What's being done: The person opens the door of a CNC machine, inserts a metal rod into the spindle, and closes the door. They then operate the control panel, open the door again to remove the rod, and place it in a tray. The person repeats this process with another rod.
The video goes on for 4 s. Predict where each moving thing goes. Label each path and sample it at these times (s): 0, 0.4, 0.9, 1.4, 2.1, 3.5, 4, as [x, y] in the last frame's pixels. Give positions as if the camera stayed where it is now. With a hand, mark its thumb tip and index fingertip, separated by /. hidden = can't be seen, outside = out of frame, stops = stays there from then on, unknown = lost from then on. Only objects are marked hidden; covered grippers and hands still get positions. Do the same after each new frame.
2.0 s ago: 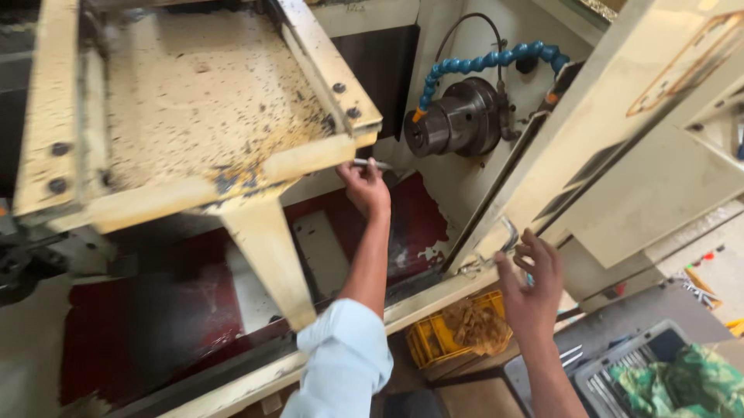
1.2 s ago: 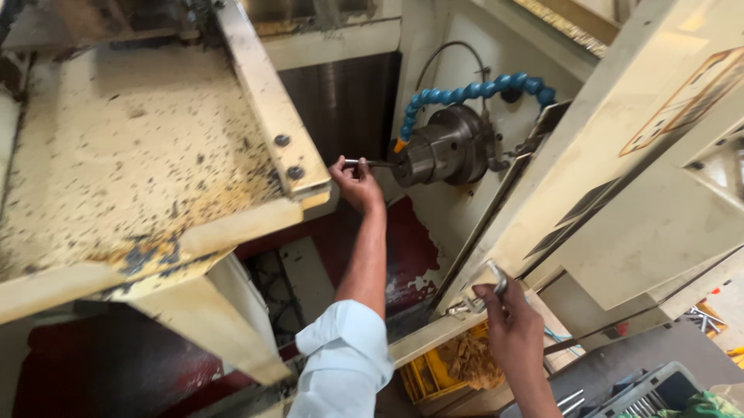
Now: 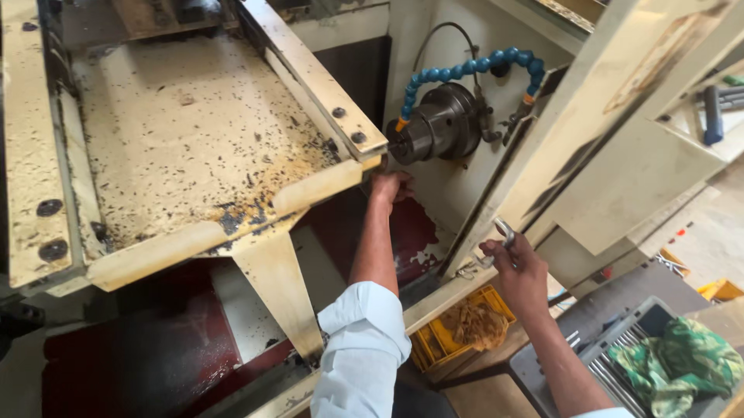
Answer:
cream sliding machine door with short handle: [587, 128] [582, 130] [600, 134] [522, 330] [522, 330] [522, 330] [549, 216]
left hand: [410, 171]/[397, 150] [412, 173]/[389, 145] [435, 193]/[418, 163] [383, 296]/[369, 265] outside outside outside
right hand: [498, 245]/[497, 245] [496, 245]/[495, 247] [504, 245]/[505, 242] [412, 275]/[429, 251] outside [324, 389]/[305, 390] [521, 229]/[495, 229]

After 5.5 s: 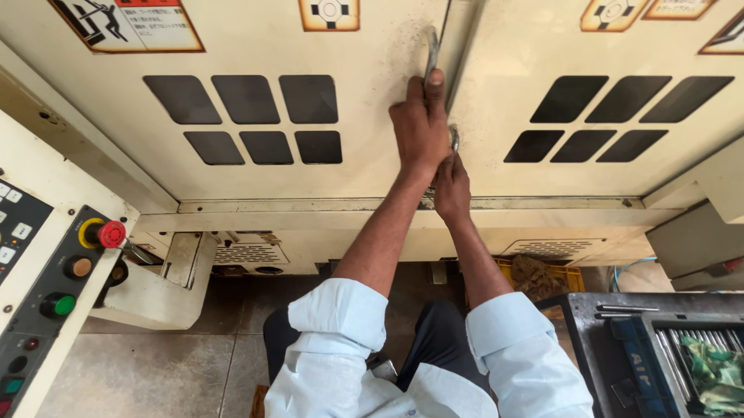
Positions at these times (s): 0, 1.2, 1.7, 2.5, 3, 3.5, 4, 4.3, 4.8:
cream sliding machine door with long handle: [262, 87] [249, 82] [239, 79] [232, 94] [231, 91] outside stops
cream sliding machine door with short handle: [616, 87] [553, 86] [542, 79] [564, 77] [573, 81] [573, 81] hidden hidden hidden
left hand: [438, 74]/[434, 106] [459, 75]/[452, 95] [455, 65]/[447, 85] [442, 67]/[442, 81] [432, 91]/[444, 80] [292, 132]/[277, 105] [112, 255]/[49, 235] [73, 267]/outside [31, 284]/outside
right hand: [448, 148]/[434, 152] [434, 147]/[428, 156] [434, 141]/[426, 149] [442, 114]/[420, 122] [443, 112]/[457, 96] [280, 126]/[278, 105] [110, 233]/[81, 204] [76, 242]/[43, 209] [59, 256]/[23, 223]

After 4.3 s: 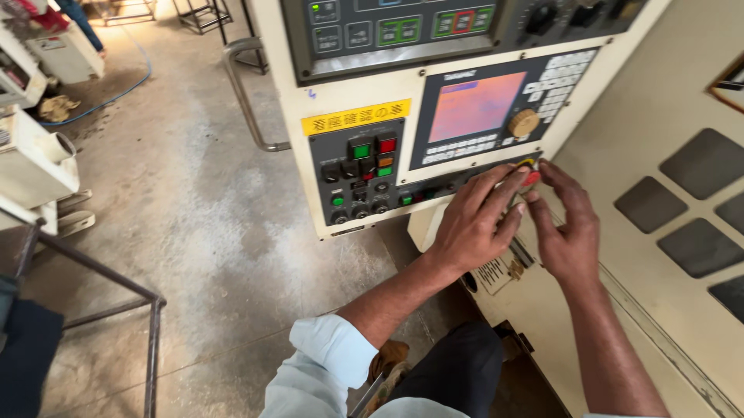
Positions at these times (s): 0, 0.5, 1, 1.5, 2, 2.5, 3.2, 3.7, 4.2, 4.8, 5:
left hand: [518, 206]/[523, 168] [502, 195]/[506, 155] [507, 202]/[483, 147] [518, 207]/[496, 149] [524, 206]/[505, 149] [537, 212]/[518, 152] [546, 213]/[527, 154] [543, 211]/[522, 153] [538, 212]/[517, 154] [548, 218]/[528, 159] [549, 219]/[529, 161]
right hand: [530, 194]/[544, 163] [524, 195]/[538, 163] [532, 224]/[573, 181] [512, 254]/[564, 217] [506, 274]/[576, 314] [533, 273]/[663, 265] [537, 291]/outside [527, 283]/[713, 346] [514, 301]/[584, 316] [486, 339]/[524, 358] [488, 334]/[524, 348]

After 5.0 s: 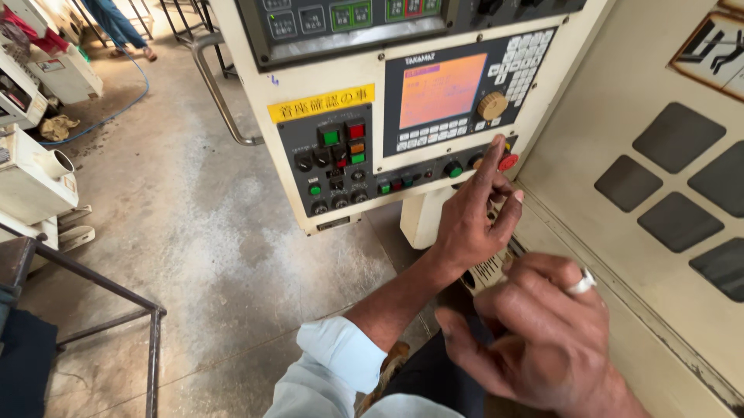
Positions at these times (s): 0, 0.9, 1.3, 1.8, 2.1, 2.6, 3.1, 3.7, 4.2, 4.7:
cream sliding machine door with long handle: [663, 145] [663, 145] [663, 145] [663, 145] [663, 145] outside outside outside outside outside
left hand: [519, 195]/[492, 138] [521, 197]/[492, 138] [560, 202]/[537, 138] [720, 265]/outside outside outside outside outside outside outside
right hand: [452, 300]/[483, 307] [496, 252]/[543, 201] [554, 246]/[625, 194] outside outside outside outside outside outside outside

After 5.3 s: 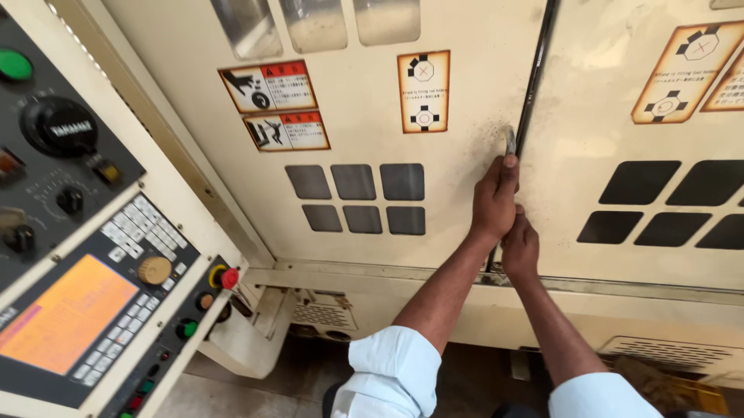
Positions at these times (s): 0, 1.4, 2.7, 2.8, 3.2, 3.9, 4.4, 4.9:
cream sliding machine door with long handle: [355, 139] [358, 155] [355, 156] [359, 153] [350, 153] stops
cream sliding machine door with short handle: [651, 145] [665, 152] [654, 145] [668, 141] [703, 155] stops
left hand: [510, 159]/[516, 182] [516, 160]/[519, 179] [533, 165]/[522, 178] [534, 167]/[525, 172] [536, 177]/[514, 187] stops
right hand: [521, 210]/[500, 207] [522, 214]/[504, 215] [529, 207]/[508, 221] [523, 209]/[505, 215] [524, 211]/[503, 206] [524, 212]/[503, 218] stops

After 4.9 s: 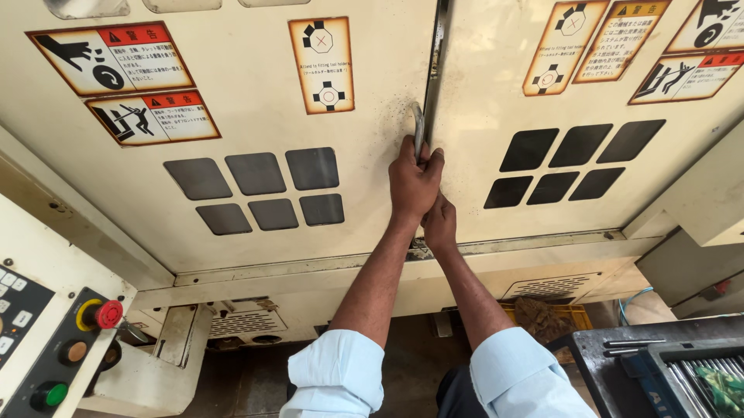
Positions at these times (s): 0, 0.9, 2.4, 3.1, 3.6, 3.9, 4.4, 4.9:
left hand: [440, 151]/[426, 161] [428, 177]/[410, 140] [424, 159]/[421, 145] [437, 180]/[421, 152] stops
right hand: [435, 180]/[414, 190] [431, 191]/[434, 184] [430, 200]/[438, 202] [437, 207]/[441, 206] stops

